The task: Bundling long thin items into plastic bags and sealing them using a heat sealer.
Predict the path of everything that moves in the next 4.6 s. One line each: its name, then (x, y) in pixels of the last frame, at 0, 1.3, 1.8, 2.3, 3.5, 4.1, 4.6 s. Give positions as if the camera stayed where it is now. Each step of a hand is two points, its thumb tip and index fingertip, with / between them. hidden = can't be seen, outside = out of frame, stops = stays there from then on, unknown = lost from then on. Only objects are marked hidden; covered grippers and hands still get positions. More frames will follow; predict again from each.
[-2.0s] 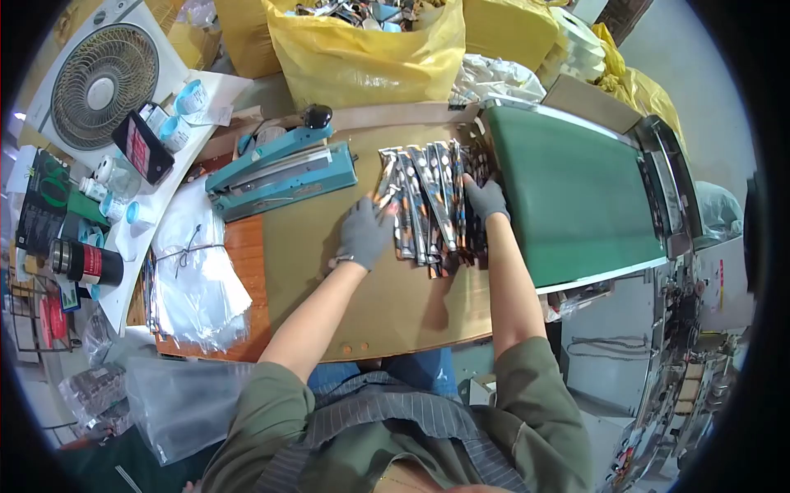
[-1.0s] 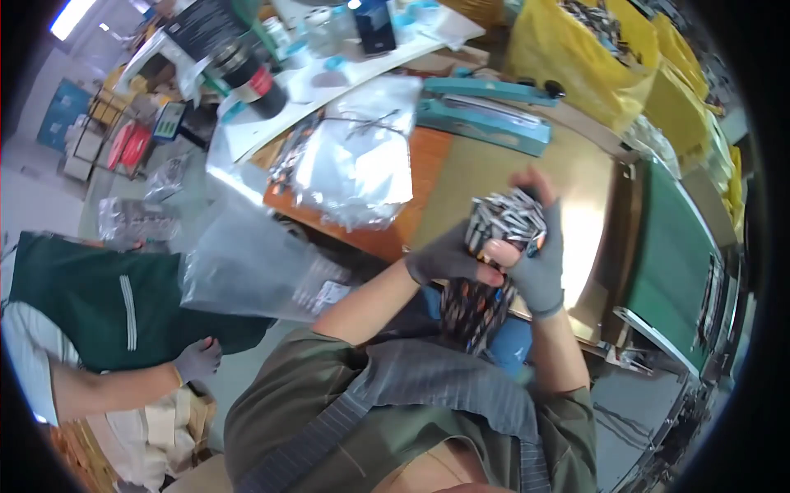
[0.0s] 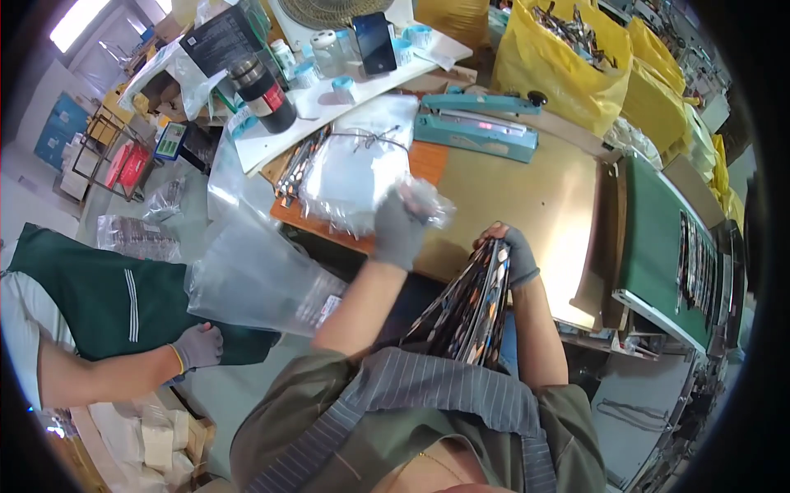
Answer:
bundle of wrapped chopsticks: (472, 302) (468, 286) (536, 173) (542, 189) (479, 184) (446, 198) (446, 198)
clear plastic bag: (423, 202) (458, 266) (538, 176) (541, 191) (479, 180) (447, 194) (447, 194)
left hand: (406, 188)/(416, 198) (486, 313)/(475, 305) (501, 133)/(491, 137) (528, 149)/(533, 155) (476, 160)/(472, 164) (339, 92)/(333, 82) (361, 103)/(345, 93)
right hand: (498, 232)/(488, 233) (497, 298)/(498, 296) (584, 167)/(582, 165) (570, 174)/(591, 134) (528, 119)/(534, 125) (514, 120)/(510, 113) (473, 107)/(475, 106)

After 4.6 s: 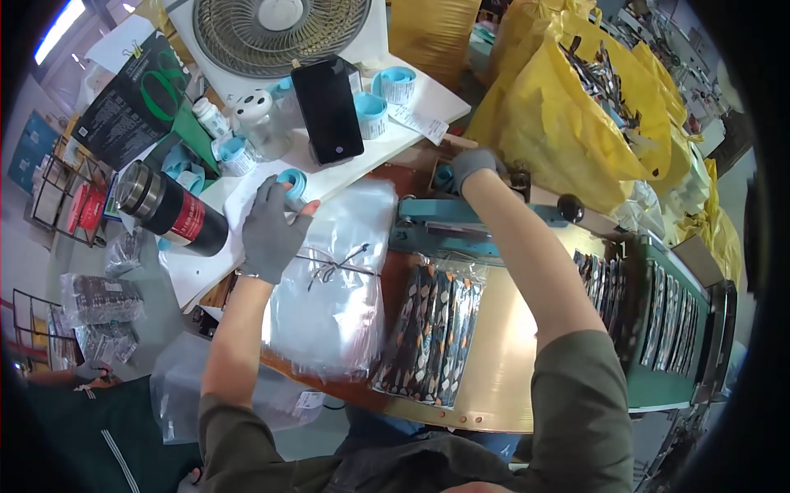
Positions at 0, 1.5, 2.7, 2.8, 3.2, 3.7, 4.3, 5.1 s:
bundle of wrapped chopsticks: (601, 290) (601, 290) (552, 311) (547, 306) (540, 310) (554, 323) stops
few patterned chopstick sleeves: hidden hidden hidden hidden hidden (607, 308) (563, 307) hidden
small blue label roll: (291, 186) hidden (449, 171) stops
large white and blue label roll: (475, 160) (245, 179) (246, 194) stops
left hand: (312, 204)/(289, 186) (296, 209)/(258, 169) (557, 302)/(529, 270) (551, 302)/(523, 270) (524, 315)/(500, 285) (536, 339)/(527, 319) (529, 366)/(531, 351) (345, 228)/(338, 212)
right hand: (465, 177)/(466, 172) (447, 355)/(474, 286) (585, 283)/(610, 269) (594, 287)/(608, 279) (579, 312)/(586, 306) (585, 329)/(584, 326) (552, 354)/(542, 352) (604, 297)/(615, 288)

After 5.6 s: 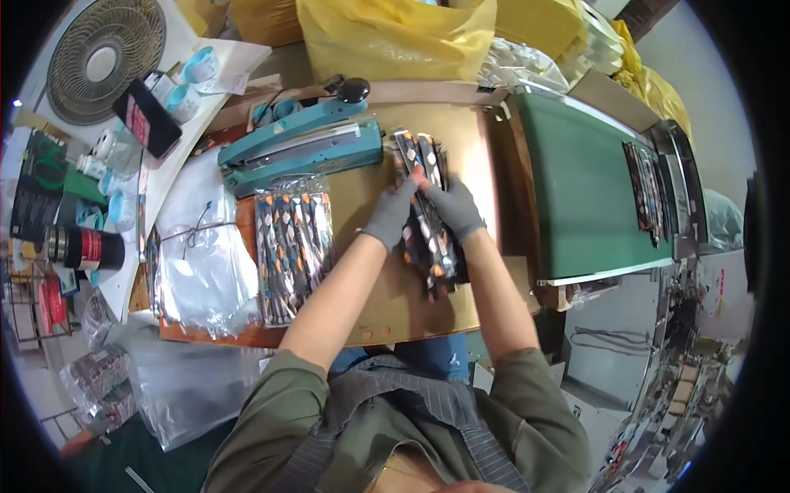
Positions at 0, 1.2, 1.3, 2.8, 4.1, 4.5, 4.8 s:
bundle of wrapped chopsticks: (428, 212) (351, 376) (350, 375) (364, 388) (389, 363) (438, 270) (439, 274)
clear plastic bag: hidden hidden hidden (218, 303) (380, 348) (442, 278) (443, 276)
left hand: (420, 175)/(414, 187) (157, 263)/(149, 261) (164, 261)/(155, 259) (206, 275)/(196, 270) (396, 415)/(371, 414) (371, 246)/(358, 246) (386, 233)/(391, 212)
right hand: (436, 178)/(449, 184) (327, 303)/(334, 306) (327, 302)/(335, 306) (351, 319)/(344, 312) (414, 375)/(412, 360) (522, 244)/(522, 238) (517, 228)/(515, 225)

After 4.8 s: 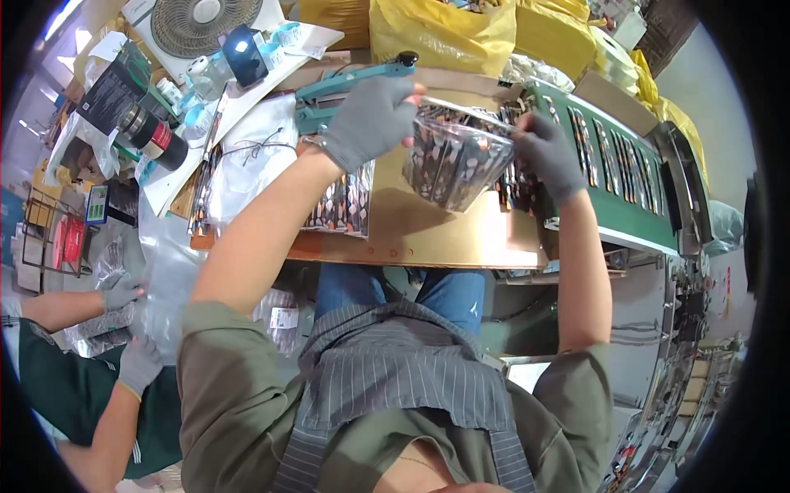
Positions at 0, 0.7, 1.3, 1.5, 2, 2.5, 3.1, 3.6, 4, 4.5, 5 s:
teal heat sealer: (339, 99) (339, 99) (349, 104) (349, 107) (358, 98) stops
bundle of wrapped chopsticks: (454, 160) (371, 173) (368, 162) (369, 165) (381, 172) (381, 172) (381, 172) hidden hidden hidden hidden
clear plastic bag: (457, 155) (370, 159) (366, 154) (368, 157) (381, 169) (381, 169) (381, 169) hidden hidden hidden hidden
bundle of wrapped chopsticks: (518, 166) (518, 166) (518, 166) (518, 166) (518, 166) (518, 166) (518, 166) (461, 162) (459, 160) (420, 136) (411, 262)
clear plastic bag: hidden hidden hidden hidden (261, 203) (285, 283) (415, 219) (387, 163) (387, 163) hidden hidden
left hand: (418, 110)/(421, 110) (378, 152)/(373, 131) (359, 134)/(358, 134) (358, 136)/(355, 132) (298, 154)/(297, 146) (339, 270)/(351, 259) (387, 196)/(401, 188) (436, 144)/(417, 138) (451, 136)/(444, 135) (386, 158)/(382, 128) (378, 213)/(414, 200)
right hand: (512, 138)/(511, 138) (406, 82)/(417, 88) (404, 76)/(413, 80) (404, 80)/(411, 83) (441, 205)/(448, 187) (397, 267)/(397, 268) (449, 190)/(455, 163) (495, 126)/(511, 134) (477, 134)/(485, 139) (419, 155)/(449, 103) (390, 173)/(413, 132)

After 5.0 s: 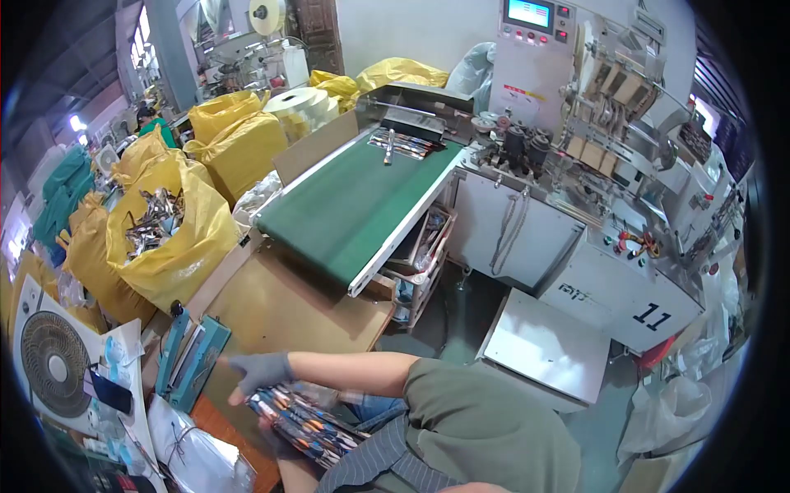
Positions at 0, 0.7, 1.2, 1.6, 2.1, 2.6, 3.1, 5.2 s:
bundle of wrapped chopsticks: (306, 425) (320, 424) (283, 406) (267, 413) (251, 398) (225, 366) (219, 390) (235, 400)
clear plastic bag: hidden (277, 378) (283, 399) (263, 411) (252, 393) (225, 360) (222, 383) (233, 398)
few patterned chopstick sleeves: (144, 452) (144, 452) (144, 452) (144, 452) (144, 452) (144, 452) (144, 452) (150, 431)
left hand: (260, 423)/(272, 389) (281, 432)/(291, 438) (256, 392)/(249, 398) (276, 410)/(273, 416) (213, 388)/(213, 391) (179, 379)/(185, 382) (184, 381)/(194, 380) (177, 458)/(187, 461)
right hand: (238, 397)/(222, 359) (293, 395)/(285, 406) (263, 378)/(249, 373) (346, 407)/(329, 412) (225, 365)/(228, 359) (225, 311)/(233, 315) (209, 323)/(203, 305) (233, 340)/(235, 338)

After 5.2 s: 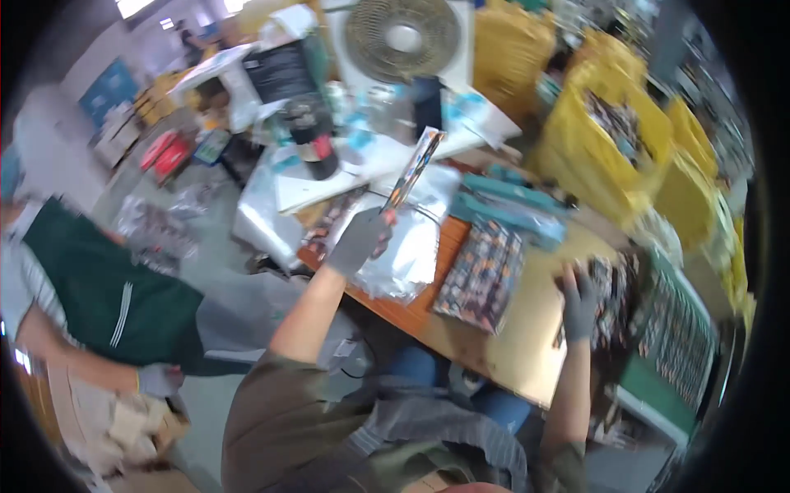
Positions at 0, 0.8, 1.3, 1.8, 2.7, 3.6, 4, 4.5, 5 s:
bundle of wrapped chopsticks: (612, 302) (612, 302) (612, 302) (612, 302) (612, 302) (612, 302) (612, 302) (612, 302) (590, 300)
few patterned chopstick sleeves: (411, 173) (555, 380) (526, 332) (546, 401) (573, 363) (587, 368) (653, 408) hidden hidden
bare wooden chopsticks: hidden hidden (622, 307) (537, 317) hidden hidden hidden hidden hidden
left hand: (391, 212)/(392, 223) (467, 355)/(458, 352) (470, 339)/(465, 346) (470, 363)/(453, 348) (516, 329)/(509, 343) (536, 350)/(527, 353) (554, 389)/(544, 393) (469, 327)/(474, 330) (568, 263)/(562, 278)
right hand: (565, 272)/(562, 268) (535, 341)/(521, 331) (643, 265)/(617, 272) (531, 333)/(528, 314) unknown

